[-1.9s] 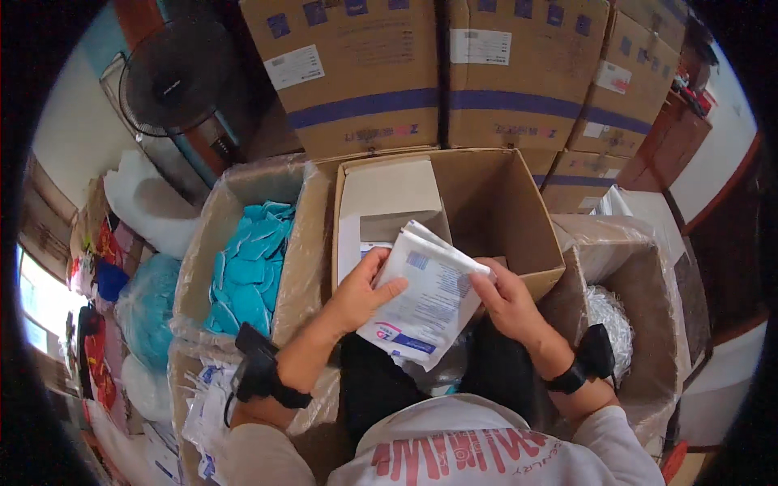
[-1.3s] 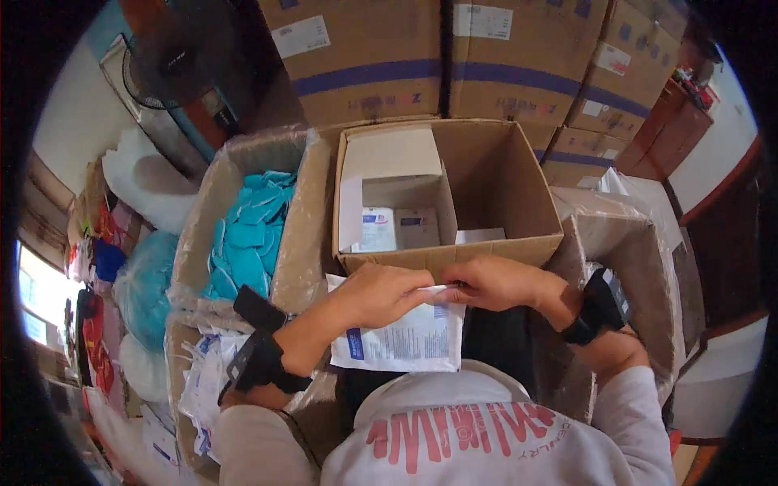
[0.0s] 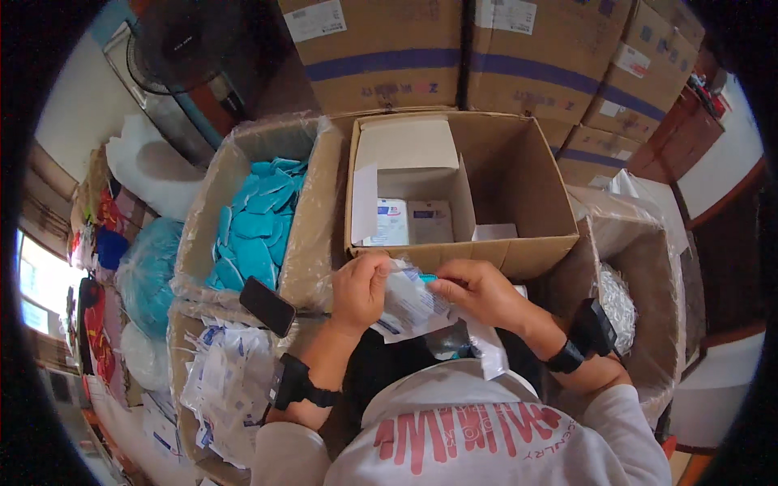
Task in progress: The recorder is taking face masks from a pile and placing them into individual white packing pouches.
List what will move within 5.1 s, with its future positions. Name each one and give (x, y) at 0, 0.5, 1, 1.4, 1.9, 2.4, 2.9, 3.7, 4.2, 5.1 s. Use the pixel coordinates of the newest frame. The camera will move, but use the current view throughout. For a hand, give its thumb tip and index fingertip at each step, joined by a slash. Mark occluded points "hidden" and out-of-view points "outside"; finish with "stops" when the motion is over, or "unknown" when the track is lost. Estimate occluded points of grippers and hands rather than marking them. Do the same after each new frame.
white mask pouches: (408, 304) (332, 328) (238, 372) hidden hidden hidden hidden hidden hidden hidden
bunch of teal face masks: (425, 279) (501, 173) (471, 193) (482, 236) (441, 257) (374, 228) (380, 225) (356, 164) (404, 163) (297, 207)
left hand: (385, 263)/(385, 261) (274, 311)/(269, 303) (187, 347)/(179, 340) (487, 233)/(481, 195) (470, 199)/(447, 207) (369, 151)/(383, 179) (379, 161)/(377, 182) (385, 113)/(359, 116) (437, 97)/(404, 103) (327, 152)/(312, 152)
right hand: (436, 289)/(437, 284) (545, 183)/(530, 182) (523, 185)/(516, 183) (505, 221)/(503, 215) (473, 245)/(460, 230) (466, 254)/(452, 268) (396, 272)/(403, 262) (436, 220)/(433, 207) (400, 224)/(384, 211) (456, 243)/(452, 263)

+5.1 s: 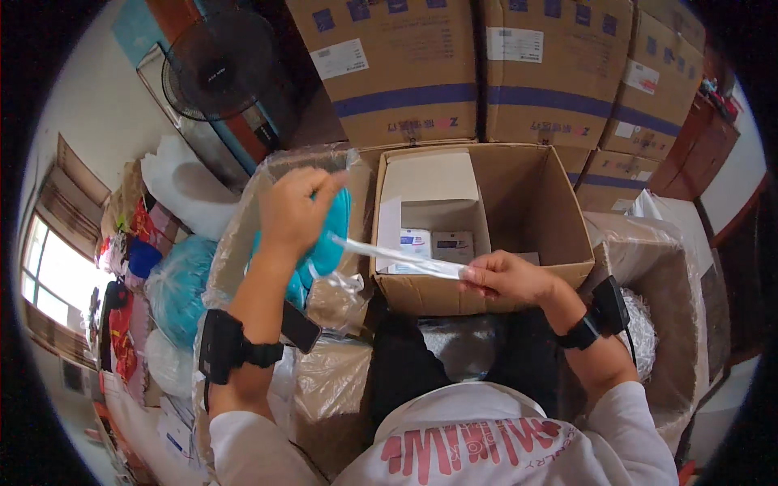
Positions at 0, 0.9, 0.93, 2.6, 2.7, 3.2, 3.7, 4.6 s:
bunch of teal face masks: (323, 237) hidden hidden (325, 239) (337, 262) (405, 364) (425, 360) hidden
left hand: (349, 190)/(337, 190) (460, 416)/(461, 418) (461, 421)/(462, 423) (317, 191)/(317, 186) (352, 228)/(347, 214) (433, 329)/(433, 340) (426, 328)/(433, 328) (466, 410)/(467, 416)
right hand: (466, 272)/(464, 290) (495, 418)/(489, 413) (505, 423)/(497, 419) (449, 319)/(448, 336) (449, 314)/(448, 327) (446, 327)/(450, 322) (437, 341)/(438, 336) (546, 434)/(536, 429)

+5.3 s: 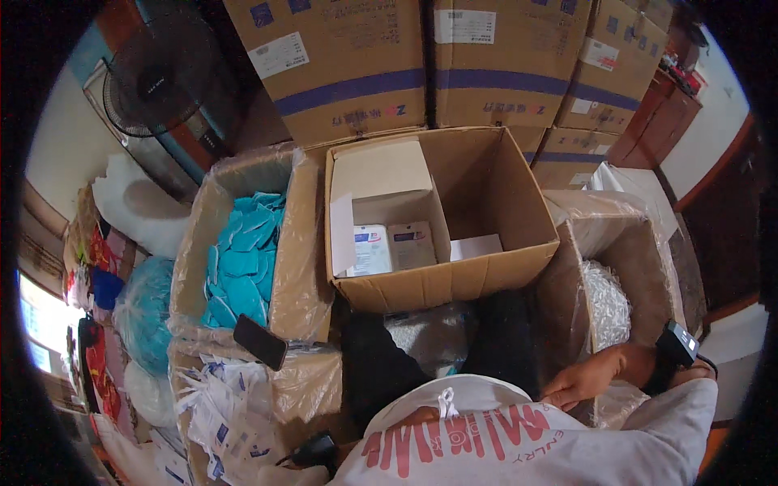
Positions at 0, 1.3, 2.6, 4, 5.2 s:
bunch of teal face masks: hidden (423, 394) (336, 317) (343, 247) (292, 245)
left hand: (450, 402)/(452, 403) (436, 376)/(430, 364) (324, 257)/(335, 267) (286, 194)/(314, 213) (243, 223)/(265, 232)
right hand: (543, 403)/(543, 420) (522, 348)/(519, 359) (444, 343)/(442, 319) (390, 240)/(370, 261) (528, 268)/(504, 263)

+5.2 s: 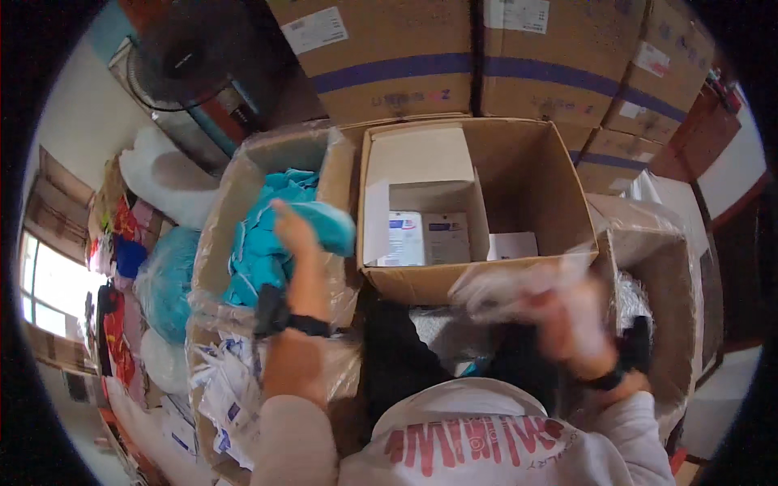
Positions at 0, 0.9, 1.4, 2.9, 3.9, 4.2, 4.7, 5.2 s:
white mask pouches: (404, 238) (404, 238) (404, 231) (441, 314) (402, 338) (412, 322) (408, 321) (380, 337)
bunch of teal face masks: hidden hidden hidden hidden (414, 281) (437, 309) (538, 147) (460, 357)
left hand: (272, 202)/(296, 212) (425, 263)/(422, 266) (415, 262)/(417, 262) (451, 282)/(450, 281) (394, 246)/(399, 250) (407, 263)/(404, 262) (372, 270)/(376, 269) (351, 291)/(358, 287)
right hand: (576, 291)/(551, 280) (590, 294)/(588, 286) (579, 301)/(577, 296) (486, 283)/(482, 275) (461, 395)/(485, 385) (501, 338)/(508, 319) (589, 184)/(568, 174) (423, 321)/(427, 309)

